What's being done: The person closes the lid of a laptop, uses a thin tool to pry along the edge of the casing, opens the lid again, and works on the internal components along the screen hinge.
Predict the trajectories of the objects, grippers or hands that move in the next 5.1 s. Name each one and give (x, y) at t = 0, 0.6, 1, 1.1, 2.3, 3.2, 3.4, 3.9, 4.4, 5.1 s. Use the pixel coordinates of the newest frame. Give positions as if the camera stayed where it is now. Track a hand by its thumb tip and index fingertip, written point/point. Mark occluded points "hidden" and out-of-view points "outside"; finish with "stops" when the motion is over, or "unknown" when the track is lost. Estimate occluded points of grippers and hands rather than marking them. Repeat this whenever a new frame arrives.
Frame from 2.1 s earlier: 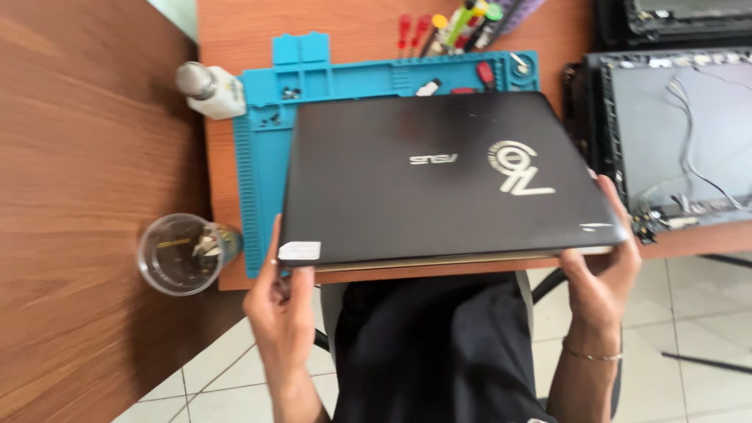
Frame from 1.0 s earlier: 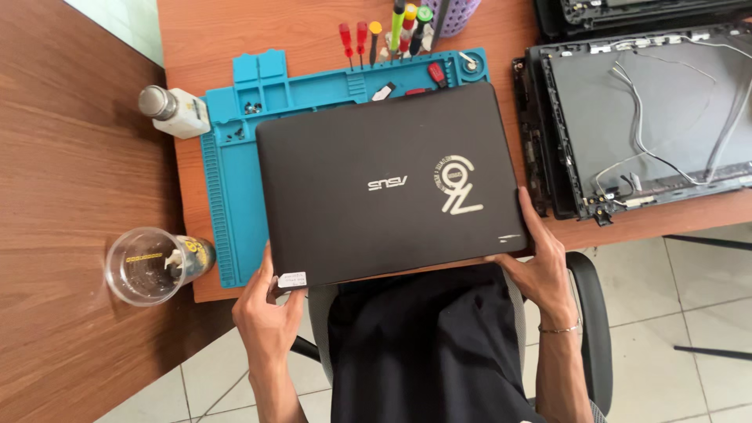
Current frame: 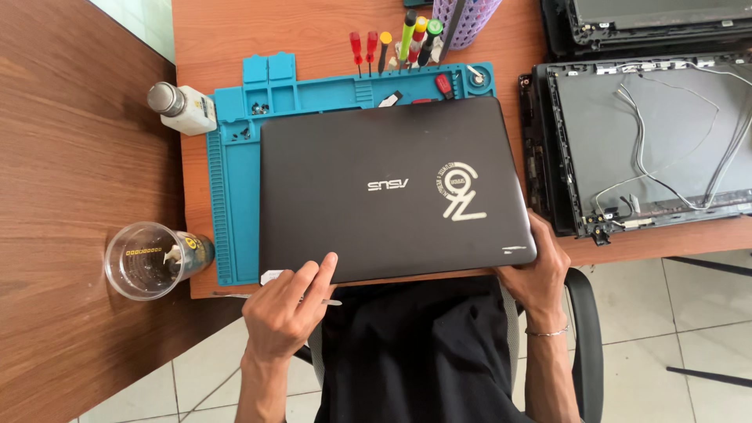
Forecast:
black and gold ASUS laptop: (392, 188) (396, 184) (390, 181) (393, 178) (391, 145) (388, 122) (385, 125) (371, 126) stops
thin metal spudger: (277, 298) (276, 288) (264, 275) (266, 271) (176, 38) outside outside (214, 114) (235, 187) (236, 195)
left hand: (317, 270)/(331, 253) (307, 265)/(329, 242) (300, 257)/(321, 229) (293, 253)/(317, 223) (301, 42)/(255, 3) outside outside (220, 111)/(225, 81) (253, 158)/(259, 149) (254, 159)/(261, 156)
right hand: (487, 242)/(520, 208) (492, 250)/(494, 237) (482, 242)/(483, 227) (483, 241)/(484, 228) (458, 220)/(475, 168) (465, 153)/(488, 126) (461, 140)/(493, 105) (456, 134)/(489, 103) (332, 176)/(330, 137) (291, 182)/(280, 134)

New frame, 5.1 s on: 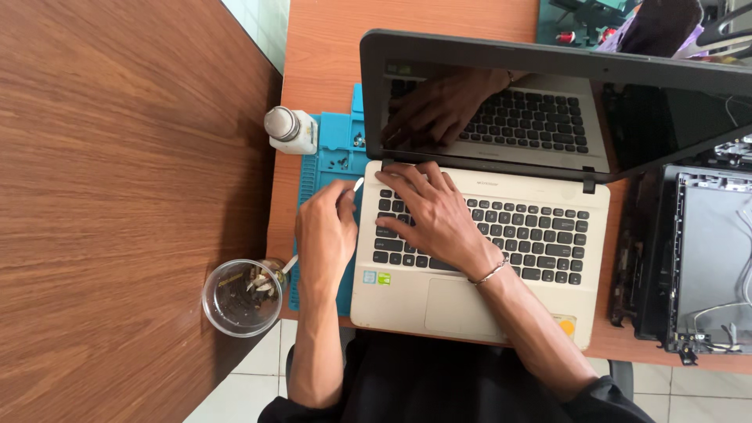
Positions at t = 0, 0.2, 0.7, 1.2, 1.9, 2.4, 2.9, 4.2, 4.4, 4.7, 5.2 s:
thin metal spudger: (322, 226) (327, 223) (332, 253) (331, 249) (334, 248) (333, 270) (328, 270) (342, 276) (344, 276) (342, 271) (333, 269)
left hand: (350, 193)/(355, 189) (350, 194)/(357, 190) (350, 213)/(351, 207) (351, 216)/(355, 211) (354, 215)/(359, 215) (350, 236)/(356, 233) (355, 229)/(360, 231) (356, 240)/(359, 240) (358, 240)/(360, 240) (358, 237)/(359, 234) (362, 230)/(360, 226)
right hand: (379, 225)/(382, 173) (378, 224)/(381, 172) (378, 224)/(381, 177) (380, 229)/(388, 189) (382, 235)/(386, 194) (382, 237)/(382, 194) (382, 240)/(378, 198) (389, 219)/(369, 218) (383, 218)/(366, 219) (380, 219)/(368, 219) (384, 213)/(357, 213)

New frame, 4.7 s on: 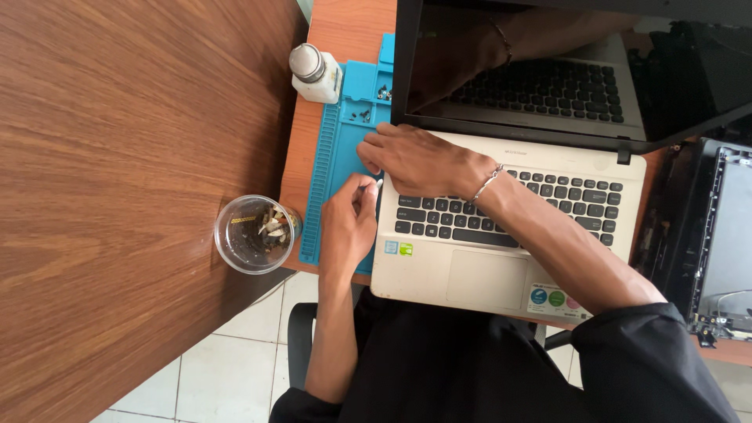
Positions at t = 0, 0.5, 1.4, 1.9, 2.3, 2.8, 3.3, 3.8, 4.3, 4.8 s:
thin metal spudger: (353, 221) (343, 217) (336, 222) (338, 241) (346, 236) (341, 236) (343, 224) (350, 220) (357, 185) (363, 178)
left hand: (373, 187)/(374, 185) (378, 180)/(376, 177) (369, 184)/(372, 181) (365, 202)/(366, 202) (367, 198)/(368, 202) (370, 195)/(371, 197) (371, 181)/(374, 184) (379, 177)/(379, 182) (372, 158)/(374, 147) (388, 149)/(385, 141)
right hand: (398, 172)/(385, 169) (402, 164)/(375, 160) (406, 167)/(373, 162) (389, 184)/(382, 181) (393, 190)/(382, 182) (393, 194)/(380, 178) (391, 197)/(372, 164) (399, 197)/(384, 153) (449, 197)/(443, 151) (572, 224)/(620, 176)

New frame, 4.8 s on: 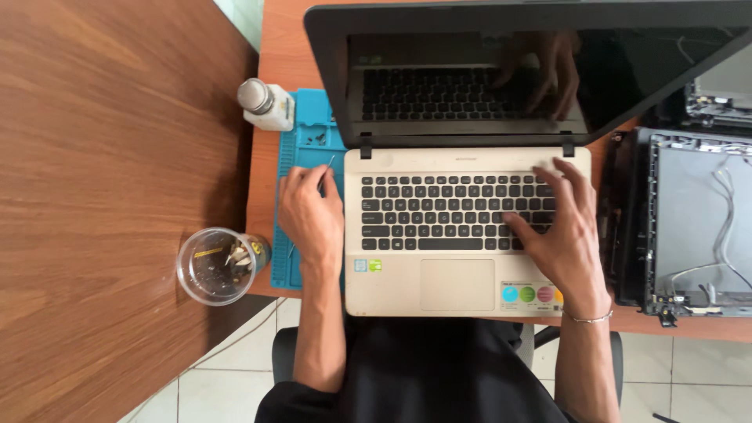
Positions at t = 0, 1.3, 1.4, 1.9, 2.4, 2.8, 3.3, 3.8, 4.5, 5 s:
black and gold ASUS laptop: (468, 165) (447, 206) (450, 216) (451, 213) (443, 219) (443, 220) (441, 223) (446, 225) (449, 209) (447, 207)
left hand: (329, 175)/(325, 168) (322, 139)/(319, 130) (323, 163)/(326, 139) (333, 225)/(324, 202) (338, 264)/(331, 236) (371, 279)/(325, 234) (361, 267)/(324, 236) (333, 278)/(323, 228) (314, 205)/(313, 189) (354, 161)/(351, 167)
right hand: (506, 218)/(536, 169) (694, 156)/(650, 142) (723, 174)/(645, 158) (639, 242)/(619, 204) (556, 274)/(590, 232) (553, 274)/(588, 233) (545, 277)/(587, 233) (633, 304)/(655, 251) (722, 299)/(736, 215) (673, 248)/(721, 236)

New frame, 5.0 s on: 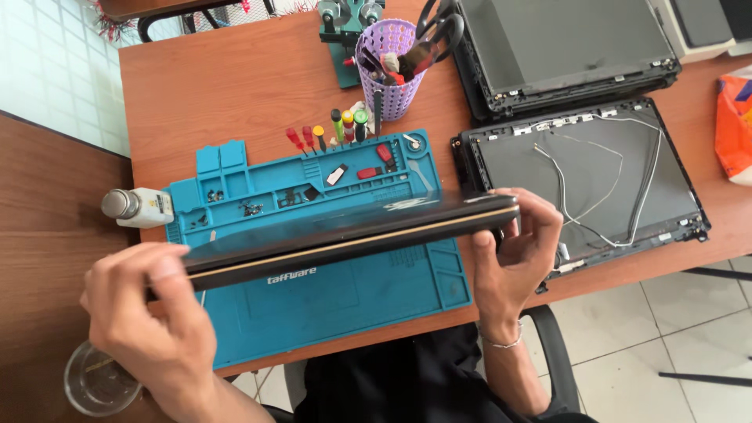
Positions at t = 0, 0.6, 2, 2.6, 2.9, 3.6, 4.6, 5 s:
black and gold ASUS laptop: (350, 239) (354, 235) (339, 225) (325, 224) (327, 221) (334, 215) (331, 219) (329, 219)
small dark-handled blade tool: (415, 60) (415, 60) (415, 60) (428, 70) (469, 77) hidden (510, 193) (500, 196)
left hand: (169, 256)/(182, 257) (429, 249)/(399, 222) (373, 246)/(358, 197) (371, 243)/(348, 194) (372, 241)/(349, 191) (372, 243)/(351, 197) stops
right hand: (475, 229)/(514, 204) (479, 246)/(525, 214) (519, 169)/(524, 133) (435, 80)/(449, 63) (454, 68)/(464, 62) (544, 189)/(531, 165) (553, 217)/(510, 188) (546, 217)/(503, 188)

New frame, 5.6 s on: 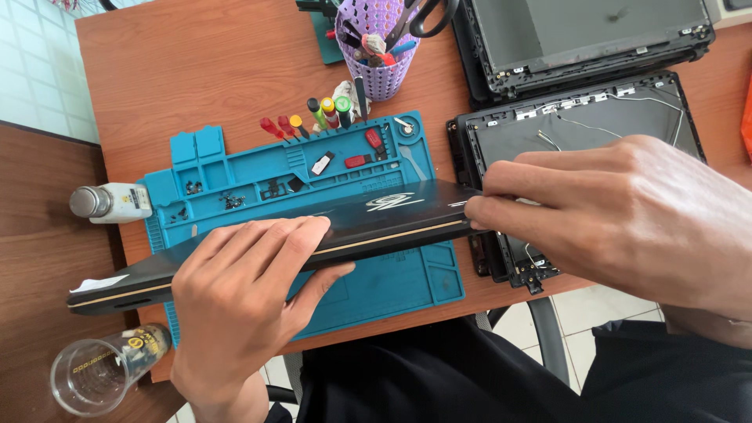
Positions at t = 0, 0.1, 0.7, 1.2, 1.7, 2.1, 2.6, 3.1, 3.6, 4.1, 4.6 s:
small dark-handled blade tool: (484, 207) (484, 207) (463, 223) (497, 220) (503, 218) (500, 224) (503, 230) (516, 218) stops
right hand: (541, 242)/(479, 199) (539, 239)/(481, 198) (509, 247)/(477, 209) (521, 214)/(511, 203) (521, 207)/(513, 201) (523, 210)/(508, 208) (531, 211)/(517, 209) (534, 206)/(523, 203) (528, 205)/(524, 206) (523, 198)/(525, 210) (518, 208)/(522, 211)

